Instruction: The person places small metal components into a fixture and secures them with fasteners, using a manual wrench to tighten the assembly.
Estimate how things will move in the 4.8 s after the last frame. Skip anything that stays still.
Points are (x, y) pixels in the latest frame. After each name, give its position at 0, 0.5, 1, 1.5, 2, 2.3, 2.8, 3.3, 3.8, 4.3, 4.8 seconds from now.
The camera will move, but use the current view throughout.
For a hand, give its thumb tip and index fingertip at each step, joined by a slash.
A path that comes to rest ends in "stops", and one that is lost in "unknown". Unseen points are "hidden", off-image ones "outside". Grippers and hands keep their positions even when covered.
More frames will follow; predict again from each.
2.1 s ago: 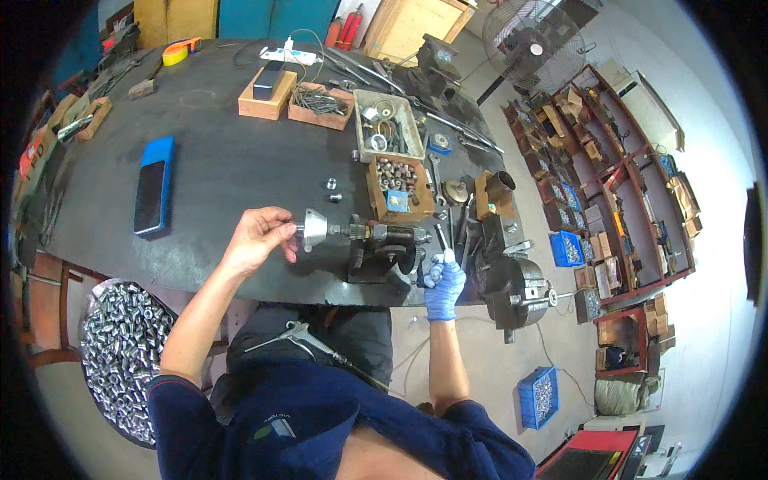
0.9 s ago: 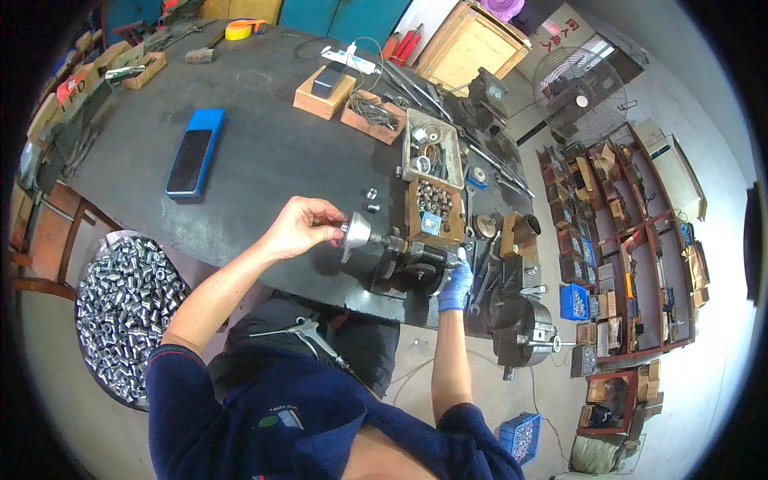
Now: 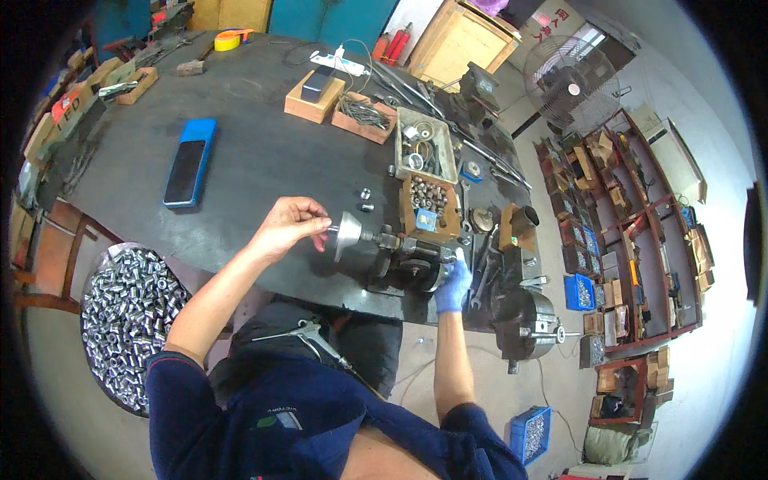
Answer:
small steel fitting: (367, 206) (367, 206) (366, 207) (335, 217) (334, 227) (331, 229) (335, 229) (333, 228) (329, 226) hidden hidden
metal crank handle: (449, 264) (462, 280) (444, 274) (445, 279) (450, 276) (460, 278) (453, 247) (461, 240) (450, 262) (451, 286) (443, 271)
left hand: (326, 222)/(324, 221) (130, 294)/(124, 294) (356, 215)/(356, 208) (336, 220)/(334, 214) (330, 231)/(333, 221) (332, 236)/(337, 221) (331, 235)/(337, 222) (332, 229)/(334, 225) (318, 226)/(319, 221) (136, 288)/(127, 279) (369, 184)/(354, 183)
right hand: (461, 251)/(452, 257) (497, 276)/(482, 281) (465, 265)/(454, 271) (467, 272)/(453, 276) (471, 271)/(457, 277) (492, 274)/(474, 280) (467, 224)/(457, 232) (485, 219)/(475, 226) (463, 243)/(456, 250) (482, 284)/(469, 284) (459, 259)/(450, 264)

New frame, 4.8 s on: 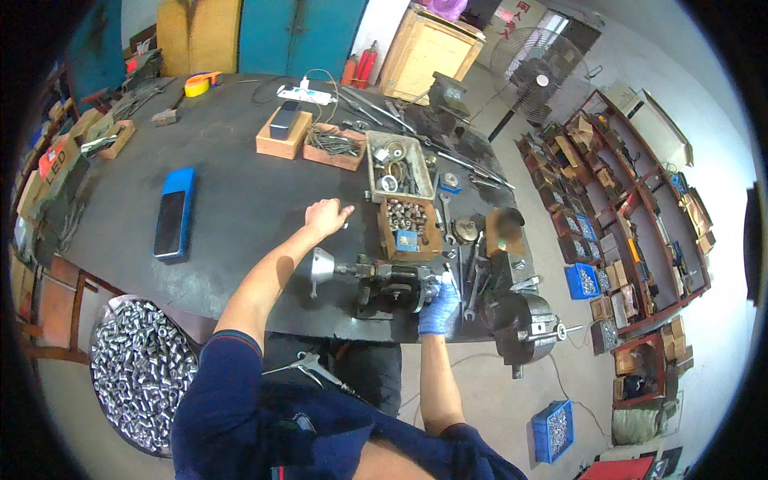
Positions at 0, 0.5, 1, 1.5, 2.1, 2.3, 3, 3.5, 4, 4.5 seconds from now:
small steel fitting: (344, 223) (336, 232) (326, 244) (311, 260) (310, 265) (314, 263) (314, 262) (317, 263) (309, 265) (258, 269)
metal crank handle: (433, 288) (430, 295) (437, 295) (441, 292) (456, 278) (447, 260) (439, 262) (442, 278) (455, 284) (439, 261)
conical silver chuck: (323, 265) (323, 265) (323, 265) (323, 265) (325, 266) (336, 262) (337, 260) (342, 259) (324, 265) (325, 264)
left hand: (349, 212)/(335, 213) (331, 255)/(326, 252) (323, 248)/(321, 243) (308, 262)/(311, 254) (309, 271)/(314, 259) (312, 270)/(316, 257) (313, 265)/(317, 258) (316, 264)/(320, 257) (307, 260)/(308, 260) (251, 267)/(251, 265)
right hand: (447, 274)/(439, 280) (451, 284)/(442, 289) (455, 284)/(445, 290) (463, 282)/(447, 288) (496, 252)/(475, 258) (474, 232)/(460, 238) (448, 231)/(441, 243) (442, 258)/(437, 262) (490, 270)/(477, 272) (460, 236)/(452, 238)

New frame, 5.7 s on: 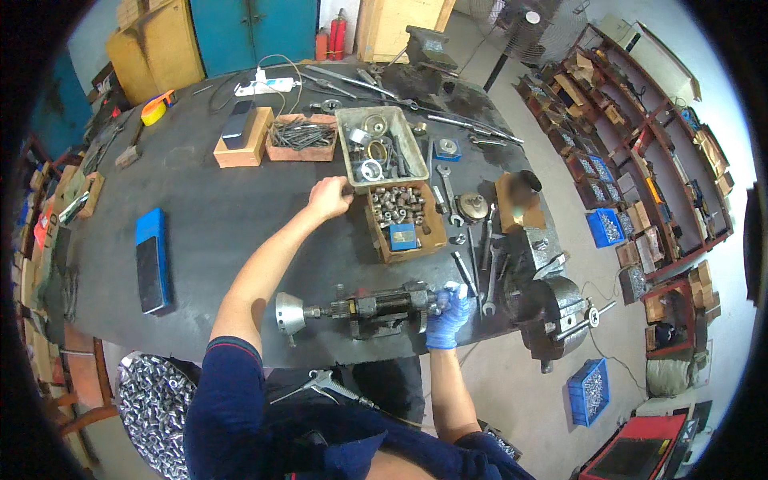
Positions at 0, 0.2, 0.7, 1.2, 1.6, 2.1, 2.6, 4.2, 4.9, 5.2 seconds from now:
small steel fitting: (348, 190) (330, 204) (259, 331) (263, 329) (261, 328) hidden hidden (232, 391) (268, 414) (276, 412)
long-nozzle air blow gun: (320, 380) (320, 380) (320, 380) (320, 380) (320, 380) (320, 380) (320, 380) (333, 385) (375, 401) (369, 392)
metal crank handle: (438, 302) (433, 305) (405, 344) (372, 410) (390, 350) (406, 321) (404, 351) (353, 439) stops
conical silver chuck: (289, 312) (289, 312) (289, 312) (290, 314) (303, 298) (318, 282) (307, 288) (293, 310) stops
left hand: (350, 196)/(347, 191) (336, 212)/(331, 207) (278, 305)/(283, 297) (285, 305)/(289, 296) (286, 306)/(289, 298) (282, 289)/(286, 298) (283, 295)/(286, 306) (255, 358)/(251, 345) (270, 383)/(280, 383) (294, 399)/(283, 388)
right hand: (466, 285)/(447, 287) (465, 283)/(447, 284) (469, 278)/(454, 281) (503, 282)/(477, 292) (484, 213)/(472, 221) (453, 221)/(446, 234) (457, 275)/(450, 282) (356, 391)/(363, 378) (373, 422)/(369, 410) (366, 412)/(367, 400)

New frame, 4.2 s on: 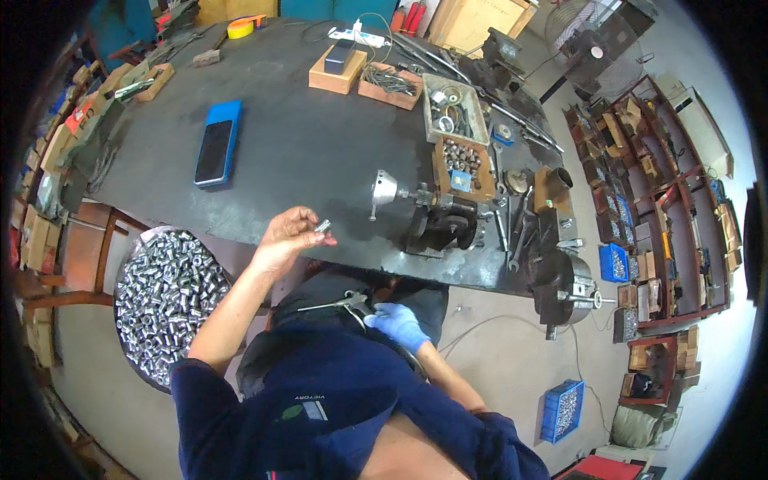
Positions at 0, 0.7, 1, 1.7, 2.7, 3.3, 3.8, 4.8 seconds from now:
small steel fitting: (323, 226) (321, 282) (321, 291) (324, 276) (311, 248) (280, 226) (314, 239) (297, 242)
long-nozzle air blow gun: (356, 305) (408, 313) (403, 304) (469, 272) (389, 95) (367, 101) (425, 253) (321, 43)
left hand: (322, 231)/(320, 220) (314, 272)/(319, 279) (325, 300)/(318, 287) (323, 264)/(325, 277) (317, 255)/(316, 248) (297, 233)/(290, 224) (319, 237)/(320, 238) (296, 232)/(303, 241)
right hand: (379, 314)/(386, 306) (402, 332)/(397, 324) (397, 323)/(396, 315) (461, 287)/(462, 273) (384, 109)/(396, 115) (365, 124)/(381, 127) (422, 275)/(428, 253) (323, 61)/(331, 60)

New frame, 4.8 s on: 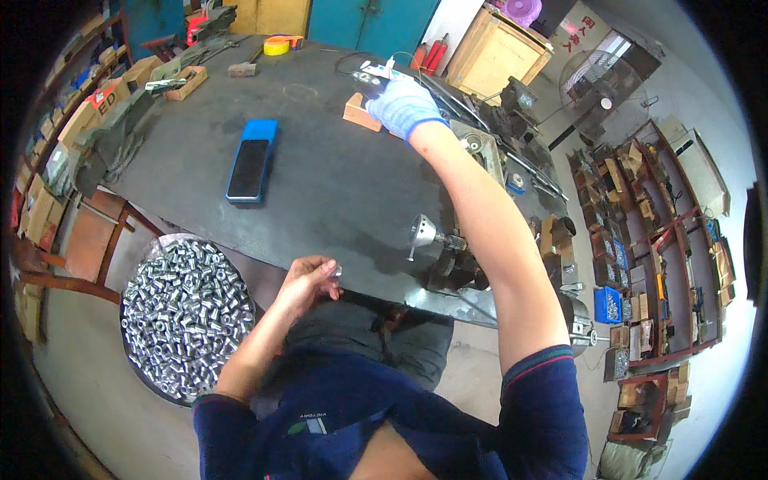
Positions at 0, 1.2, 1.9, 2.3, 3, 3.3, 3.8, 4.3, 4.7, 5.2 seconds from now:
small steel fitting: (336, 271) (339, 256) (364, 276) (362, 279) (362, 242) stops
long-nozzle air blow gun: (376, 83) (452, 223) (450, 301) (444, 296) (436, 326) (438, 314) (326, 296) (344, 301) (349, 294) (351, 293)
metal crank handle: (498, 284) (498, 284) (498, 284) (498, 284) (498, 284) (498, 284) (498, 284) (498, 284) (498, 281) (505, 251)
left hand: (334, 261)/(337, 270) (347, 265)/(339, 254) (360, 263)/(362, 274) (362, 287)/(361, 273) (365, 249)/(363, 235) (340, 265)/(334, 247) (351, 301)/(342, 276) (357, 318)/(354, 306) (366, 313)/(361, 299) (368, 312)/(363, 299)
right hand: (378, 102)/(383, 101) (444, 240)/(447, 230) (441, 319)/(442, 303) (434, 315)/(438, 298) (423, 342)/(425, 339) (422, 334)/(421, 322) (361, 348)/(363, 297) (520, 285)/(509, 284) (531, 273)/(514, 271) (525, 233)/(518, 233)

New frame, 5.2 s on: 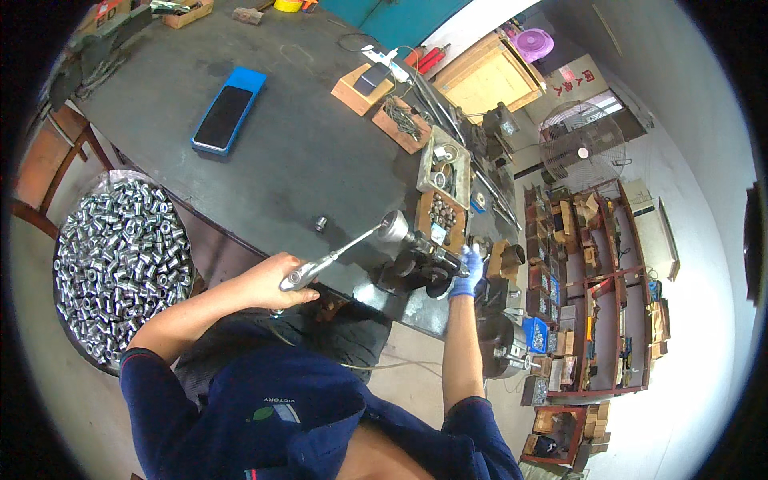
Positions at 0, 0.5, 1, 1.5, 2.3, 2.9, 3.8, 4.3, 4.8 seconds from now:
small steel fitting: (320, 223) (320, 223) (320, 223) (320, 223) (341, 220) (378, 220) (379, 220) (376, 222) (211, 197)
long-nozzle air blow gun: (302, 276) (300, 273) (292, 267) (298, 285) (313, 323) stops
metal crank handle: (463, 264) (450, 285) (465, 289) (465, 289) (465, 289) (453, 289) (459, 262) (475, 294) (517, 289)
left hand: (317, 299)/(313, 284) (314, 298)/(310, 284) (313, 292)/(308, 277) (307, 311)/(302, 287) (338, 224)/(341, 217) (375, 225)/(380, 217) (376, 222)/(378, 218) (372, 217)/(367, 216) (203, 197)/(201, 192)
right hand: (479, 250)/(472, 249) (465, 275)/(456, 272) (488, 304)/(475, 299) (306, 354)/(302, 341) (428, 333)/(420, 329) (466, 287)/(454, 283) (467, 246)/(454, 249) (482, 295)/(469, 290) (466, 291)/(466, 288)

